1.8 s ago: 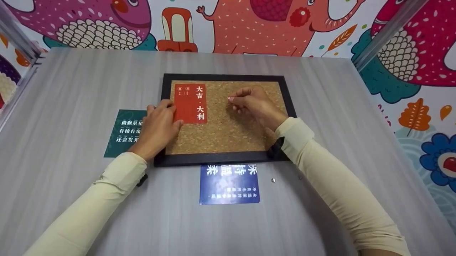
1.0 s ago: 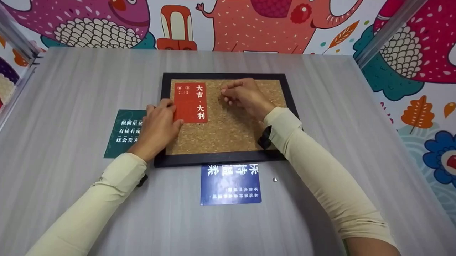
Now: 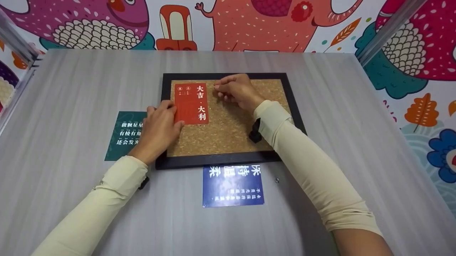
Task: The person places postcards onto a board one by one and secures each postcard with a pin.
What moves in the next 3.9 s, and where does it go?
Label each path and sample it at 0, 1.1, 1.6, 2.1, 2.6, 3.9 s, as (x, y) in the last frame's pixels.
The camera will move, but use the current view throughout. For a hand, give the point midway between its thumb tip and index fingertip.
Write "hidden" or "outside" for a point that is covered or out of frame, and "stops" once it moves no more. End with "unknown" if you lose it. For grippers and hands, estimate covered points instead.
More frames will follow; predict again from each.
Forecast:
silver thumbtack: (216, 87) (207, 82) (204, 84) (204, 85) (203, 85) hidden
right hand: (215, 89) (206, 85) stops

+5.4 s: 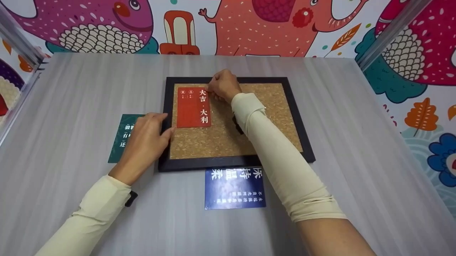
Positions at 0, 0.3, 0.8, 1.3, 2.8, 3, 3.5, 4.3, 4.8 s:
dark green postcard: (132, 138) (132, 138) (132, 138) (134, 138) (132, 140) (130, 140) (130, 140) (127, 136) (124, 130)
left hand: (169, 125) (165, 130) (154, 136) (145, 141) (129, 159) (129, 163) (125, 161) (103, 142) (100, 138)

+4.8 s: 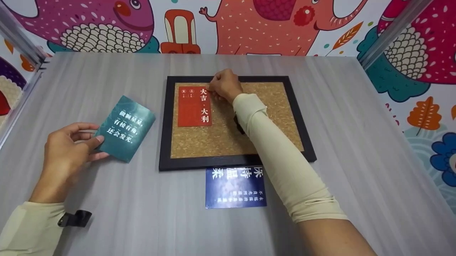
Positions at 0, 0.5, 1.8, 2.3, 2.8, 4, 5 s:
dark green postcard: (125, 129) (131, 126) (165, 126) (179, 128) (187, 131) (198, 136) (202, 140)
left hand: (101, 137) (108, 134) (143, 127) (156, 128) (166, 129) (180, 126) (188, 128)

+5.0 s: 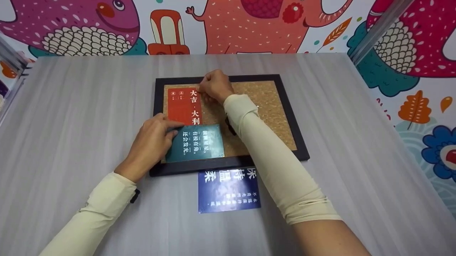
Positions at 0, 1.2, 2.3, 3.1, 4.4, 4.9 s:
left hand: (179, 131) (177, 141) (170, 152) stops
right hand: (198, 92) (198, 93) (198, 93) (201, 95) (224, 117) (238, 129)

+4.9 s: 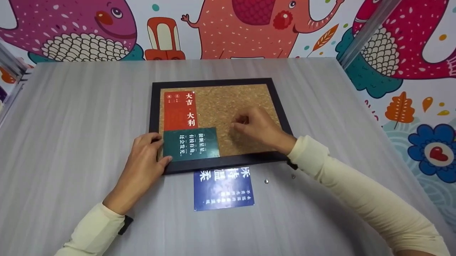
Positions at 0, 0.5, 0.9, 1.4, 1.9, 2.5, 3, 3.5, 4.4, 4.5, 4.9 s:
silver thumbtack: (266, 181) (266, 181) (266, 181) hidden hidden hidden hidden (257, 169) (235, 141) (232, 138) (226, 128)
right hand: (232, 130) (248, 152) (259, 166) (263, 188) (265, 188) (270, 189) (268, 186) (259, 173) (235, 146) (232, 144) (224, 133)

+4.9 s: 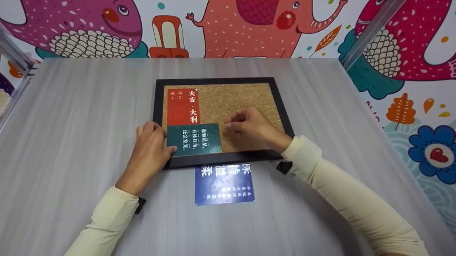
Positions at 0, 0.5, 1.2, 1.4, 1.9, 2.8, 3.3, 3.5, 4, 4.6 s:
silver thumbtack: (228, 125) (220, 122) (215, 126) stops
right hand: (226, 130) (219, 125) (214, 127) stops

